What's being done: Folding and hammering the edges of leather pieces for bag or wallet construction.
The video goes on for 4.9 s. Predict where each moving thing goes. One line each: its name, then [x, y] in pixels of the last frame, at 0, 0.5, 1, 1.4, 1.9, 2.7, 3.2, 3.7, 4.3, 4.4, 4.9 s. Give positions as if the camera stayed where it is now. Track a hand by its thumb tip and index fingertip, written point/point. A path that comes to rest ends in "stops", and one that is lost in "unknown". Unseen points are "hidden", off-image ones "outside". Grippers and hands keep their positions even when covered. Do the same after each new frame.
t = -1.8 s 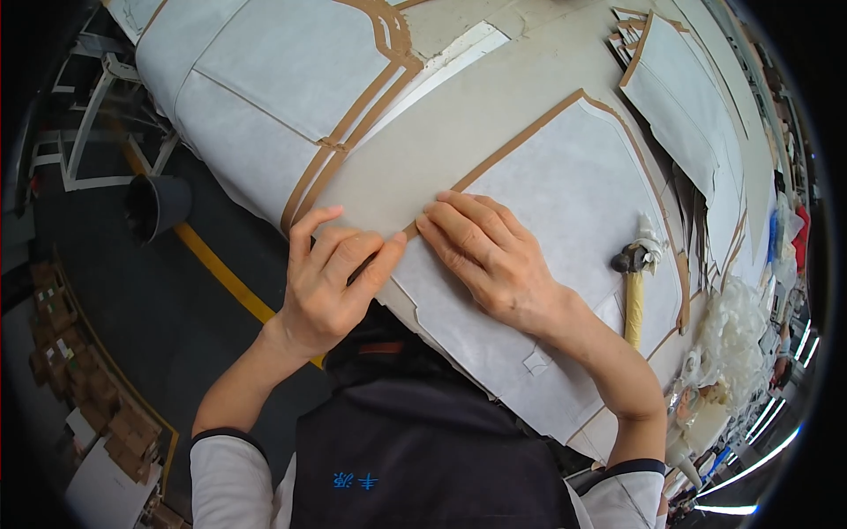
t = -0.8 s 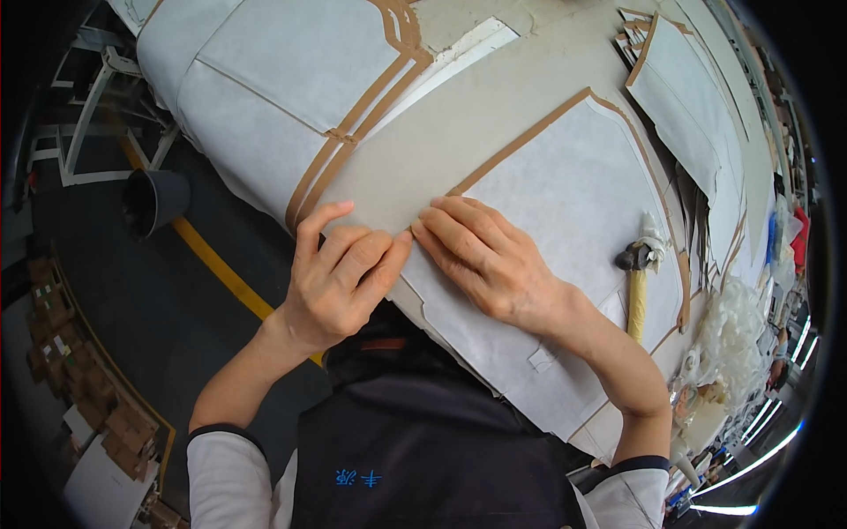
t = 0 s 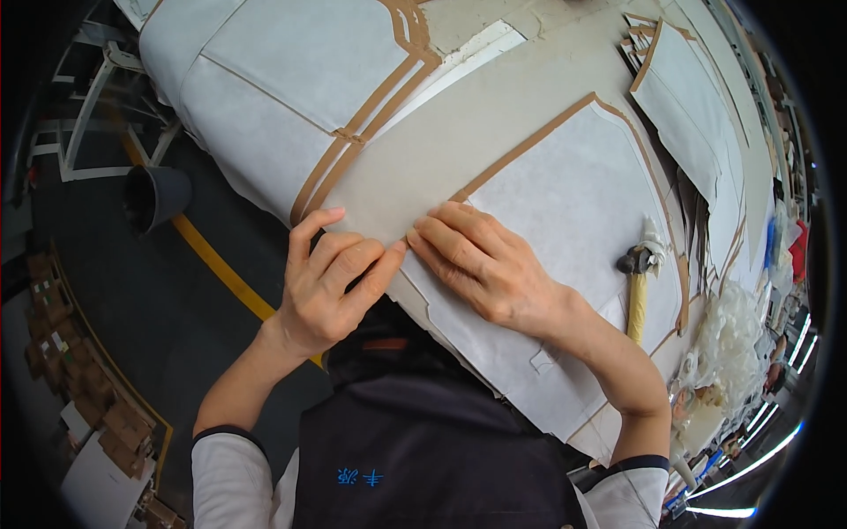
hammer with yellow handle and white-wrapped head: [638, 291] [638, 291] [638, 291] [638, 291] [638, 291] [638, 291] [637, 296] [539, 265] [509, 272] [495, 265] [507, 279]
white-backed leather panel with tan edges: [549, 261] [553, 267] [550, 267] [549, 268] [546, 267] [567, 266] stops
left hand: [384, 264]/[393, 247] [376, 278]/[392, 266] [380, 281]/[395, 257] [376, 283]/[393, 262] [378, 283]/[395, 265] [359, 282]/[365, 273] [408, 289]/[406, 256] [426, 308]/[408, 245] [443, 303]/[413, 236] [438, 303]/[408, 235] [424, 299]/[413, 254]
right hand: [442, 268]/[426, 235] [439, 274]/[416, 237] [433, 276]/[409, 241] [433, 276]/[408, 242] [434, 272]/[407, 242] [412, 332]/[390, 287] [626, 282]/[653, 263] [491, 250]/[510, 186] [461, 249]/[482, 185] [453, 247]/[465, 186] [455, 256]/[467, 190]

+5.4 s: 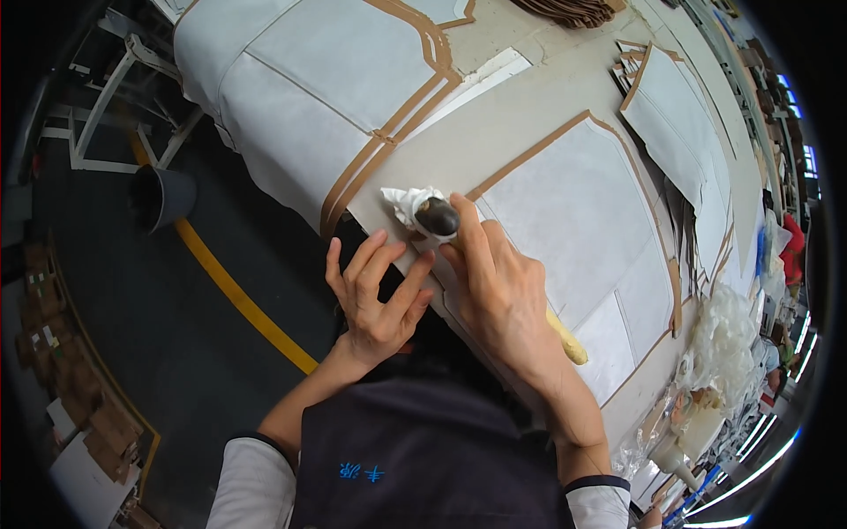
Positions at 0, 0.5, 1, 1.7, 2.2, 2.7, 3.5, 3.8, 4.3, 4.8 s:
hammer with yellow handle and white-wrapped head: [484, 264] [480, 278] [644, 326] [636, 339] [641, 353] stops
left hand: [433, 286]/[426, 254] [423, 283]/[422, 256] [407, 273]/[396, 251] [402, 251]/[399, 233] [406, 241]/[410, 230] [410, 240]/[413, 227] [410, 221]/[409, 222] [407, 215]/[404, 216] [415, 225]/[414, 223] [407, 228]/[406, 224]
right hand: [452, 247]/[455, 190] [440, 262]/[447, 198] [633, 310]/[660, 284] [629, 331]/[649, 313] [635, 345]/[653, 329] [467, 288]/[458, 259] [452, 280]/[436, 238] [454, 281]/[440, 237] [449, 285]/[435, 250] [449, 283]/[430, 245]

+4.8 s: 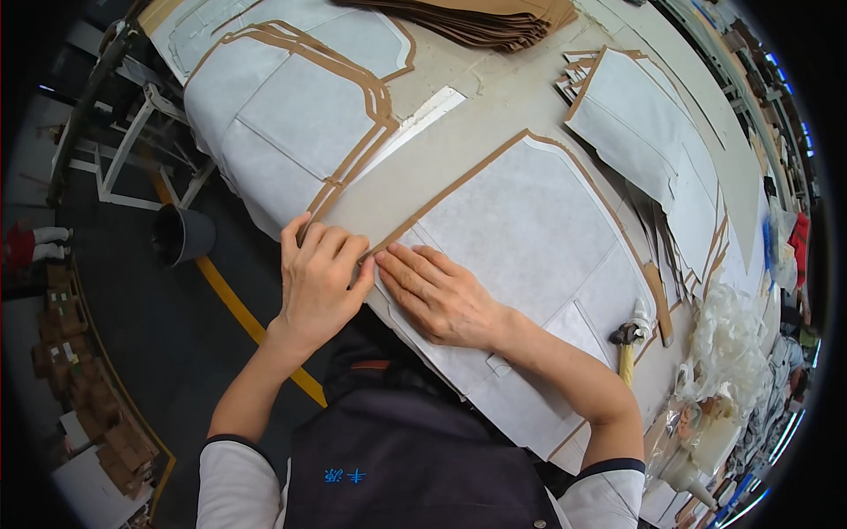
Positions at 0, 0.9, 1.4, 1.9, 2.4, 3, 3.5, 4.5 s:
left hand: [363, 256]/[360, 253] [377, 250]/[372, 247] [375, 243]/[367, 244] [376, 241]/[370, 241] [373, 238]/[366, 237] [371, 253]/[365, 245] [369, 263]/[378, 254] [367, 265]/[376, 252]
right hand: [407, 303]/[383, 269] [413, 304]/[394, 263] [412, 306]/[393, 263] [410, 310]/[387, 265] [412, 313]/[388, 263] [412, 306]/[390, 262] [425, 283]/[407, 243] [418, 287]/[400, 246]

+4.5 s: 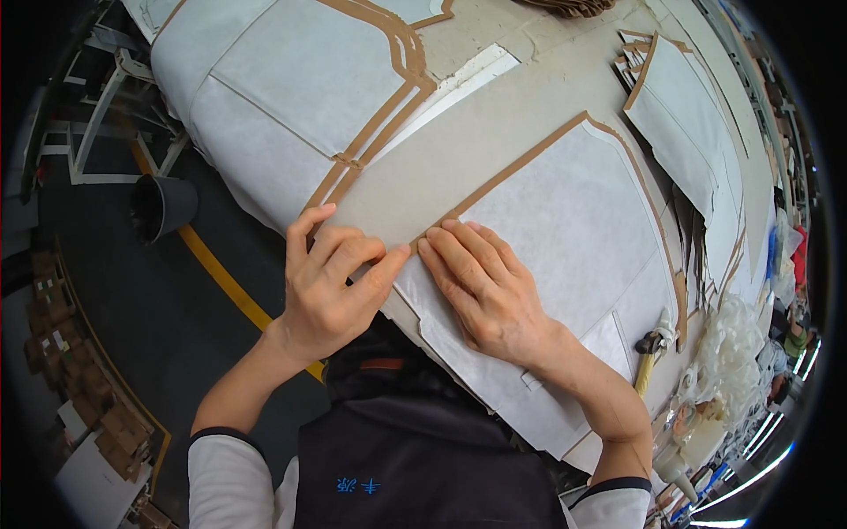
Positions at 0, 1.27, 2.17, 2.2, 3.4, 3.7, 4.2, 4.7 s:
white-backed leather panel with tan edges: [551, 280] [546, 285] [546, 287] [545, 289] [539, 292] [536, 290] [536, 293] [544, 290]
left hand: [387, 264]/[399, 250] [378, 270]/[397, 259] [378, 271]/[388, 259] [378, 271]/[387, 259] [363, 293]/[382, 275] [365, 291]/[382, 272] [361, 290]/[380, 274] [392, 300]/[397, 275]
right hand: [448, 291]/[430, 242] [444, 286]/[427, 240] [436, 286]/[420, 248] [436, 287]/[420, 250] [427, 290]/[405, 261] [426, 291]/[404, 262] [426, 290]/[399, 258] [428, 296]/[407, 263]

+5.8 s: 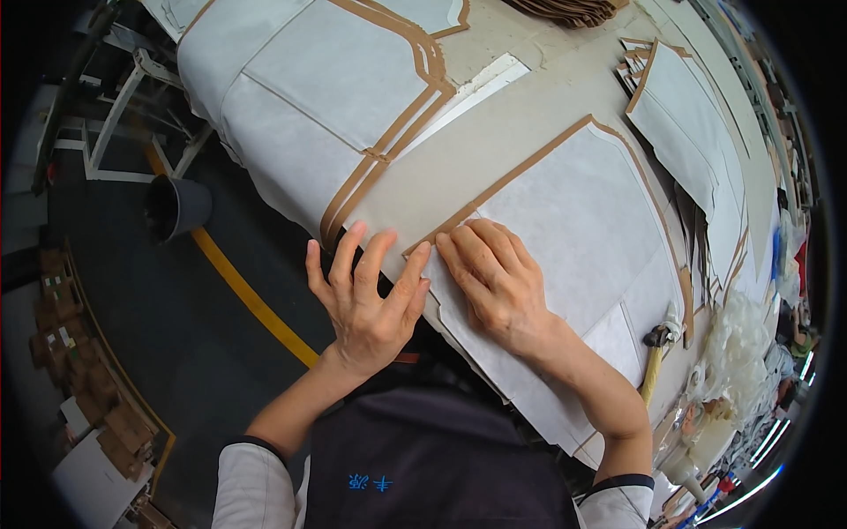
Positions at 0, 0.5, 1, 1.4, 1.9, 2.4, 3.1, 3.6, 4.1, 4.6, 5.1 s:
hammer with yellow handle and white-wrapped head: [654, 364] [654, 364] [654, 364] [659, 365] [645, 341] [520, 270] [641, 310] [648, 358] [648, 384] [648, 406] [659, 408]
left hand: [420, 278]/[421, 250] [418, 276]/[417, 242] [416, 270]/[423, 234] [416, 270]/[417, 231] [416, 266]/[415, 222] [411, 279]/[407, 249] [394, 265]/[386, 239] [415, 243]/[409, 216] [443, 223]/[444, 190] [422, 234]/[425, 199] [403, 246]/[403, 229]
right hand: [457, 276]/[448, 237] [454, 274]/[446, 233] [466, 274]/[455, 237] [661, 341]/[675, 325] [625, 329]/[644, 308] [488, 255]/[492, 197] [631, 303]/[653, 271] [645, 349]/[664, 334] [643, 374]/[663, 363] [652, 395]/[667, 390] [518, 272]/[512, 238]

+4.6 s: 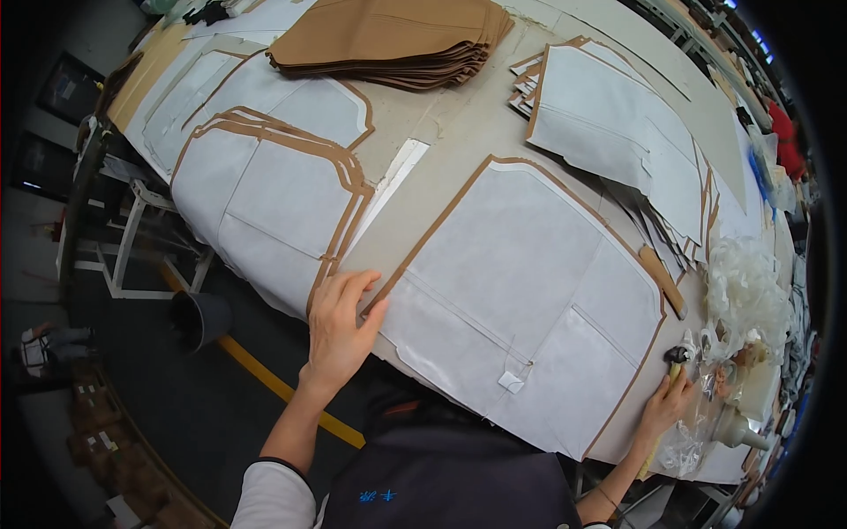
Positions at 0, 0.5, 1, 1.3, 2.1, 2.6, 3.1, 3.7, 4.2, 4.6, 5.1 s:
left hand: [384, 305]/[377, 279] [371, 318]/[365, 306] [366, 333]/[367, 324] [366, 325]/[365, 318] [364, 326]/[362, 320] [372, 311]/[370, 305] [369, 320]/[372, 316] [362, 303]/[362, 299] [570, 228]/[579, 213] [586, 230]/[587, 221] [580, 230]/[587, 226]
right hand: [670, 376]/[685, 365] [468, 314]/[450, 289] [433, 315]/[415, 284] [433, 315]/[414, 284] [435, 308]/[411, 285] [421, 319]/[404, 293] [418, 333]/[409, 317] [417, 336]/[408, 322] [607, 236]/[612, 227] [601, 237]/[601, 230] [597, 241]/[600, 235]

